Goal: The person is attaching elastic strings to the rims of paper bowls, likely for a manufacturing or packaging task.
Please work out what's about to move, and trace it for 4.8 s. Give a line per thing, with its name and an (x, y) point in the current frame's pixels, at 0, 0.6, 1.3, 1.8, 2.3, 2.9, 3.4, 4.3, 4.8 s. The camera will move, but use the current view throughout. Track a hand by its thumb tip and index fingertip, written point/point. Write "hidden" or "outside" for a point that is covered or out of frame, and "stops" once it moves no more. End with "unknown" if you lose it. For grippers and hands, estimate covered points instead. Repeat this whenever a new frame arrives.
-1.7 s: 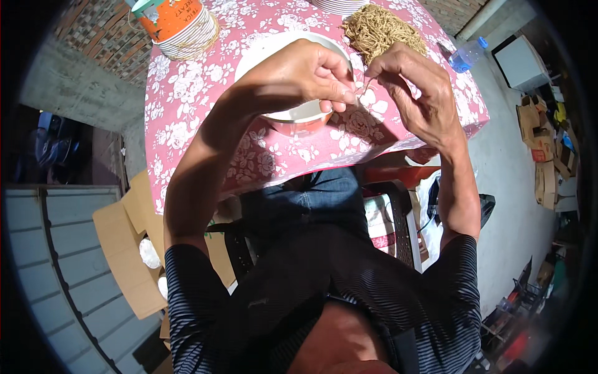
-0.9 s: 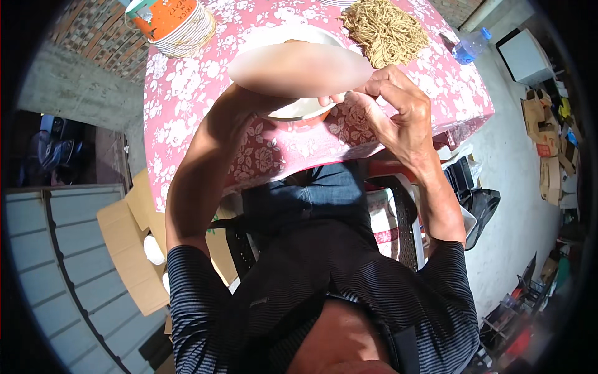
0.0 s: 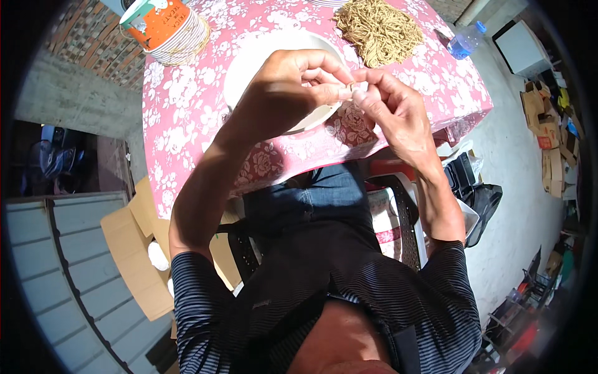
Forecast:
orange and green paper bucket with white interior: (283, 80) (282, 80) (281, 79) (282, 80) (283, 81) (281, 79) (286, 86) (286, 86) (274, 110)
tan string: (350, 88) (342, 92) (345, 98) (345, 97) (346, 98) (349, 96) (358, 121) (370, 113) (380, 101)
left hand: (343, 94)/(343, 86) (335, 88)/(332, 86) (337, 88)/(333, 92) (337, 87)/(336, 97) (336, 91)/(335, 92) (334, 100)/(333, 93) (336, 123)/(338, 117) (329, 120)/(346, 113) (214, 116)/(226, 117)
right hand: (355, 94)/(348, 84) (346, 101)/(346, 100) (356, 98)/(354, 93) (353, 105)/(355, 97) (355, 99)/(361, 96) (371, 93)/(369, 99) (374, 113)/(372, 116) (441, 90)/(429, 104) (426, 103)/(428, 102)

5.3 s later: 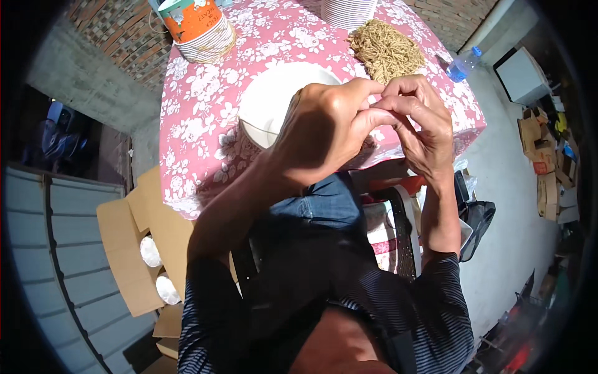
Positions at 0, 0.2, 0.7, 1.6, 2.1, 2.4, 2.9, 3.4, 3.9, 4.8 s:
orange and green paper bucket with white interior: (292, 108) (294, 110) (295, 107) (288, 98) (267, 93) (271, 86) (264, 86) stops
tan string: (257, 127) (266, 135) (359, 146) (344, 146) (332, 145) (309, 108) (306, 122) (302, 118) (303, 115) (299, 115)
left hand: (380, 119)/(382, 98) (374, 129)/(378, 121) (344, 134)/(344, 130) (328, 137)/(316, 124) (294, 129)/(290, 114) (299, 123)/(284, 95) (281, 119)/(282, 100) (284, 118)/(282, 98) (280, 119)/(282, 100) (275, 106)/(282, 96)
right hand: (381, 115)/(382, 103) (381, 130)/(381, 119) (384, 142)/(368, 155) (373, 117)/(353, 123) (355, 119)/(341, 132) (406, 81)/(389, 86) (322, 132)/(321, 143) (317, 128)/(314, 140) (315, 124)/(312, 136) (309, 120)/(305, 134)

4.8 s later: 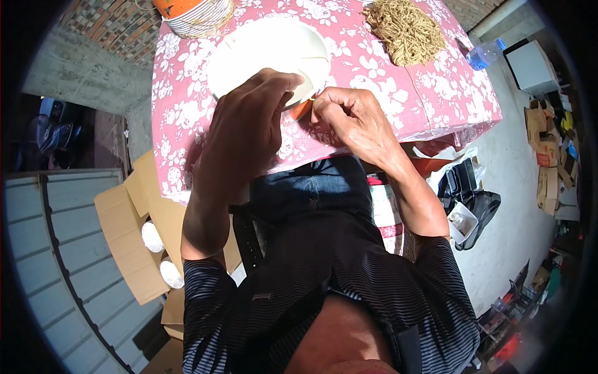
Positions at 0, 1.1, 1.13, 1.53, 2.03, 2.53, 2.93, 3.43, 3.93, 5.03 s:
orange and green paper bucket with white interior: (271, 65) (271, 64) (271, 64) (270, 65) (263, 73) (254, 82) (251, 84) (247, 88) (251, 89) (276, 87)
tan string: (311, 99) (331, 102) (331, 101) (307, 101) (309, 104) (308, 104) (304, 92) (306, 87) (313, 81) (336, 88)
left hand: (286, 91)/(294, 79) (299, 99)/(295, 97) (299, 99)/(295, 97) (298, 102)/(301, 90) (301, 91)/(297, 97) (297, 89)/(294, 92) (284, 93)/(287, 92) (297, 83)/(296, 85) (306, 85)/(304, 73) (329, 103)/(321, 100)
right hand: (324, 107)/(318, 121) (313, 100)/(314, 107) (313, 100)/(314, 107) (313, 97)/(312, 109) (315, 100)/(316, 111) (318, 94)/(315, 108) (324, 88)/(312, 110) (307, 98)/(302, 94) (309, 94)/(306, 91) (346, 86)/(345, 77)

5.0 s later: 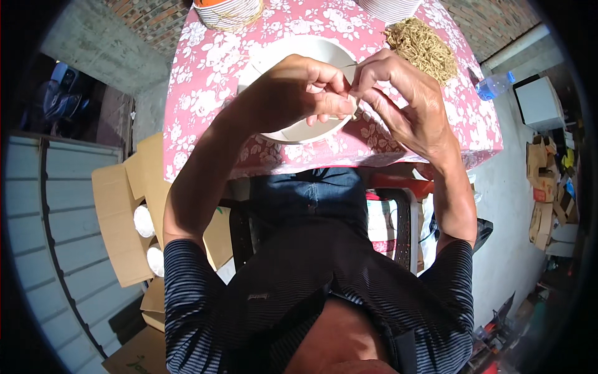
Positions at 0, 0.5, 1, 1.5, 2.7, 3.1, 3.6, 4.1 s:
orange and green paper bucket with white interior: (299, 89) (303, 82) (304, 85) (313, 86) (330, 89) stops
tan string: (355, 98) (360, 81) (361, 98) (369, 99) (381, 108) (383, 113) (384, 112) (383, 107)
left hand: (345, 111)/(339, 108) (355, 97)/(351, 93) (352, 90)/(352, 83) (363, 110)/(360, 91) (372, 109)/(370, 102) (370, 110)/(368, 107) (376, 120)/(370, 108) (374, 107)/(370, 105)
right hand: (365, 98)/(366, 89) (364, 105)/(368, 94) (369, 117)/(377, 115) (377, 96)/(370, 99) (389, 107)/(383, 116) (392, 109)/(382, 114) (390, 114)/(382, 115) (391, 107)/(384, 109)

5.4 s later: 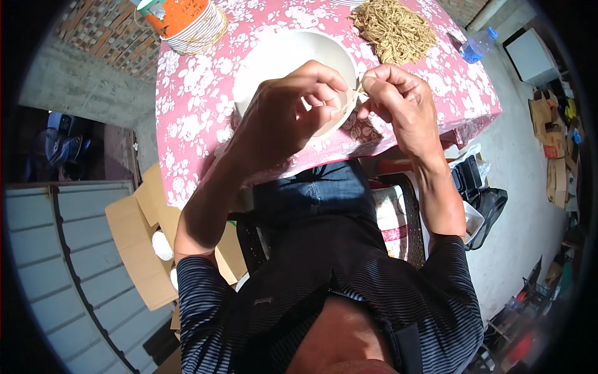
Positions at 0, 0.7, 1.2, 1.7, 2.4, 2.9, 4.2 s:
orange and green paper bucket with white interior: (295, 84) (312, 79) (339, 82) (295, 107) outside (167, 12) (174, 7)
tan string: (358, 92) (373, 89) (403, 85) (312, 75) (154, 3) (173, 37) hidden
left hand: (327, 108)/(339, 87) (361, 96)/(361, 93) (345, 132)/(353, 126) (270, 63)/(262, 59) (169, 89)/(153, 81) (217, 88)/(203, 74) outside
right hand: (368, 81)/(360, 89) (368, 90)/(368, 87) (402, 80)/(410, 78) (323, 148)/(334, 98) outside outside outside

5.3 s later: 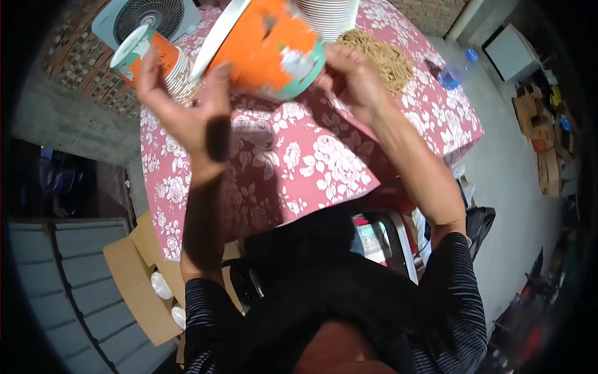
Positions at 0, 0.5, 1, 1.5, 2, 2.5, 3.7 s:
orange and green paper bucket with white interior: (263, 49) (247, 125) (251, 122) (247, 125) (244, 123) (233, 138) (240, 138)
tan string: hidden (381, 133) (383, 140) (381, 139) (340, 221) (305, 187) (307, 194)
left hand: (228, 59)/(174, 46) (255, 176)/(258, 159) (252, 162)/(247, 146) (243, 167)/(243, 155) (246, 158)/(245, 150) (245, 172)/(247, 165) (255, 179)/(253, 164)
right hand: (322, 51)/(313, 60) (405, 145)/(399, 138) (410, 178)/(393, 165) (394, 176)/(395, 171) (322, 262)/(321, 259) (294, 161)/(295, 168) (286, 157)/(287, 164)

